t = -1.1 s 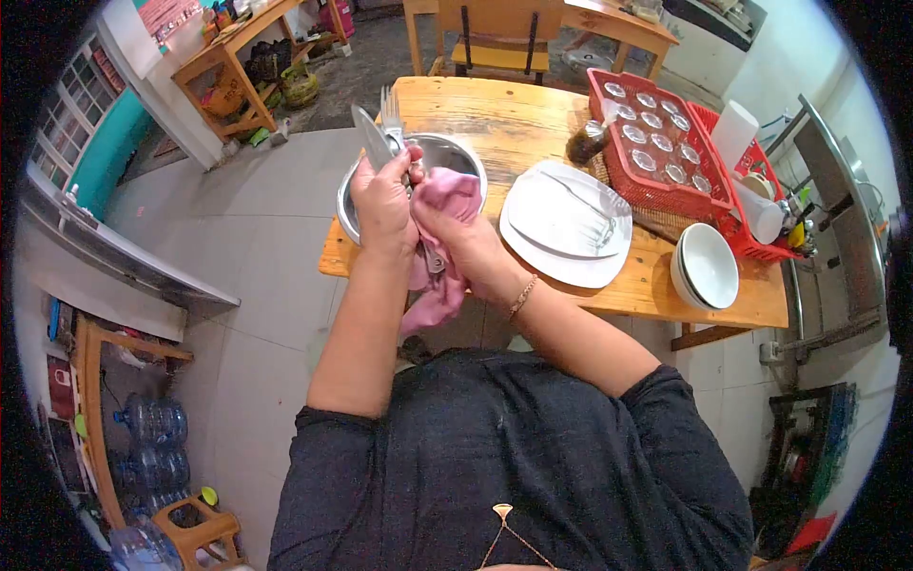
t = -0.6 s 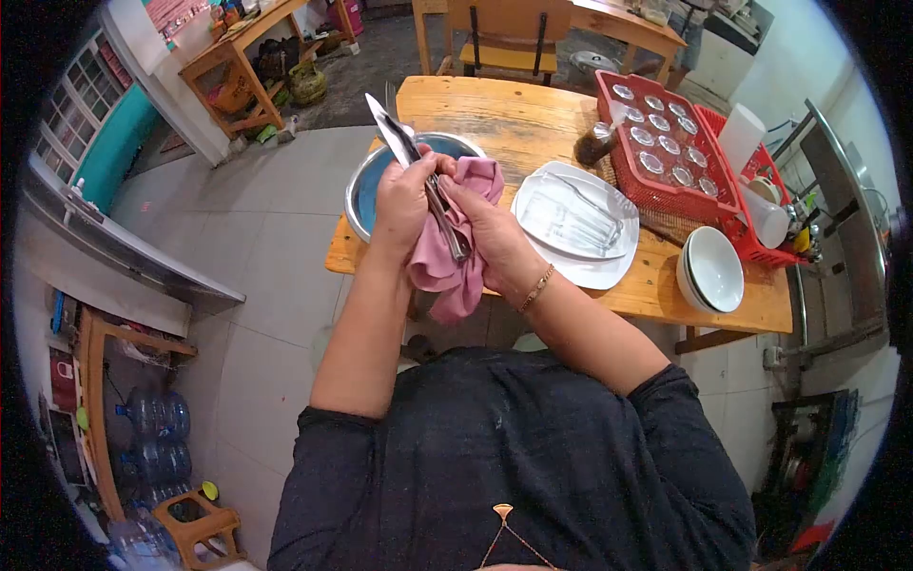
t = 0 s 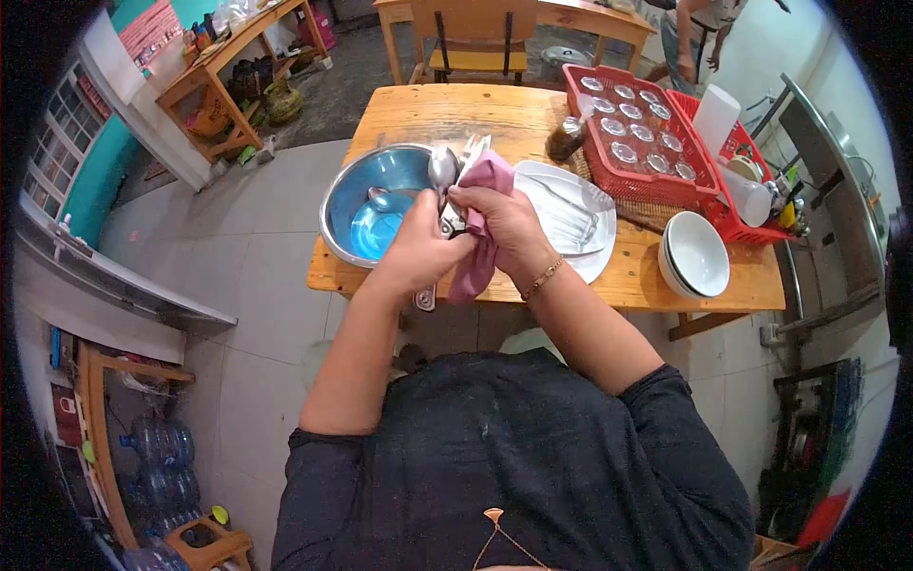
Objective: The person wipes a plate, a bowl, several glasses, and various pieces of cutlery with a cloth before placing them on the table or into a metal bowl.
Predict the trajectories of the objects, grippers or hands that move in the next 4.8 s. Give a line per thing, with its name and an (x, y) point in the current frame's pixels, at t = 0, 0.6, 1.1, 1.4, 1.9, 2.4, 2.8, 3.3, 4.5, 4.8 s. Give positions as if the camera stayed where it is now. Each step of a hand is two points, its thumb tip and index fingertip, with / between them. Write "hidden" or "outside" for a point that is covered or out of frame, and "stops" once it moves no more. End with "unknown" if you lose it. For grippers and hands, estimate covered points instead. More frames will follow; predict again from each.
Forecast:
pink cloth: (481, 214) (510, 177) (534, 193) (578, 201) (579, 202) (379, 157) (342, 141) (429, 161) (393, 189) (430, 220)
bunch of metal cutlery: (445, 203) (419, 226) (374, 188) (404, 180) (356, 158) (319, 162) (309, 190) (303, 195) (348, 213) (350, 212)
translucent blue bowl: (379, 226) (379, 226) (379, 226) (397, 219) (395, 183) (384, 116) (378, 146) (373, 173) (367, 187) (402, 195)
left hand: (467, 230)/(453, 201) (440, 248)/(430, 235) (396, 193)/(382, 200) (420, 206)/(397, 206) (375, 178)/(364, 174) (357, 164)/(337, 173) (348, 185)/(318, 197) (329, 173)/(313, 195) (362, 188)/(343, 198) (376, 198)/(359, 197)
right hand: (455, 188)/(458, 190) (521, 129)/(518, 131) (554, 143)/(549, 140) (597, 160)/(590, 156) (591, 167)/(583, 166) (356, 169)/(384, 136) (337, 139)/(335, 129) (398, 136)/(401, 134) (409, 220)/(377, 180) (452, 238)/(428, 215)

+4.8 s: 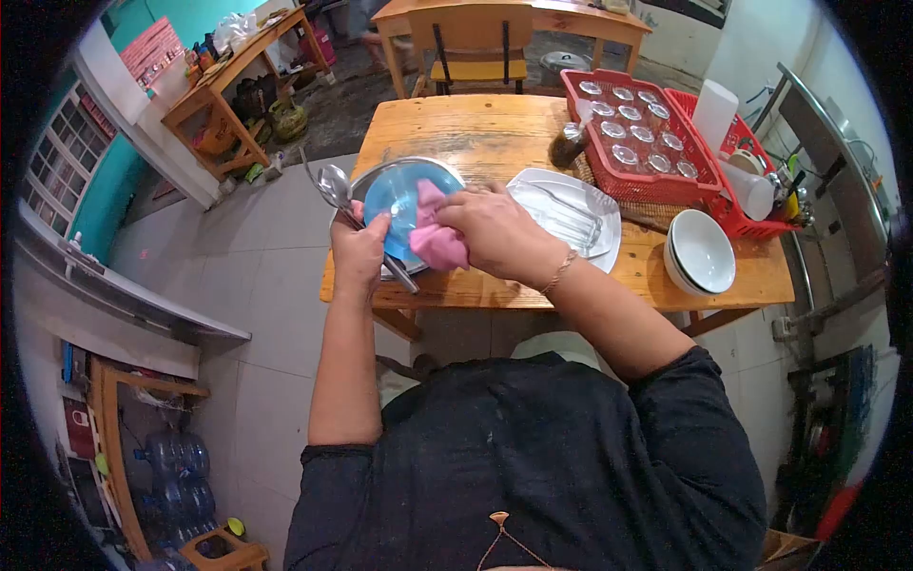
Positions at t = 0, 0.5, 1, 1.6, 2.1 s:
pink cloth: (437, 231) (435, 228) (557, 250) (725, 310) (730, 304)
bunch of metal cutlery: (359, 226) (360, 223) (439, 235) (370, 217) (400, 191)
translucent blue bowl: (408, 208) (411, 208) (491, 205) (700, 249) (700, 249)
left hand: (384, 212)/(367, 211) (381, 212)/(366, 214) (467, 200)/(464, 202) (399, 198)/(386, 209) (418, 213)/(395, 204)
right hand: (459, 248)/(435, 226) (451, 241)/(449, 221) (544, 235)/(539, 228) (744, 261)/(734, 262) (752, 256)/(740, 256)

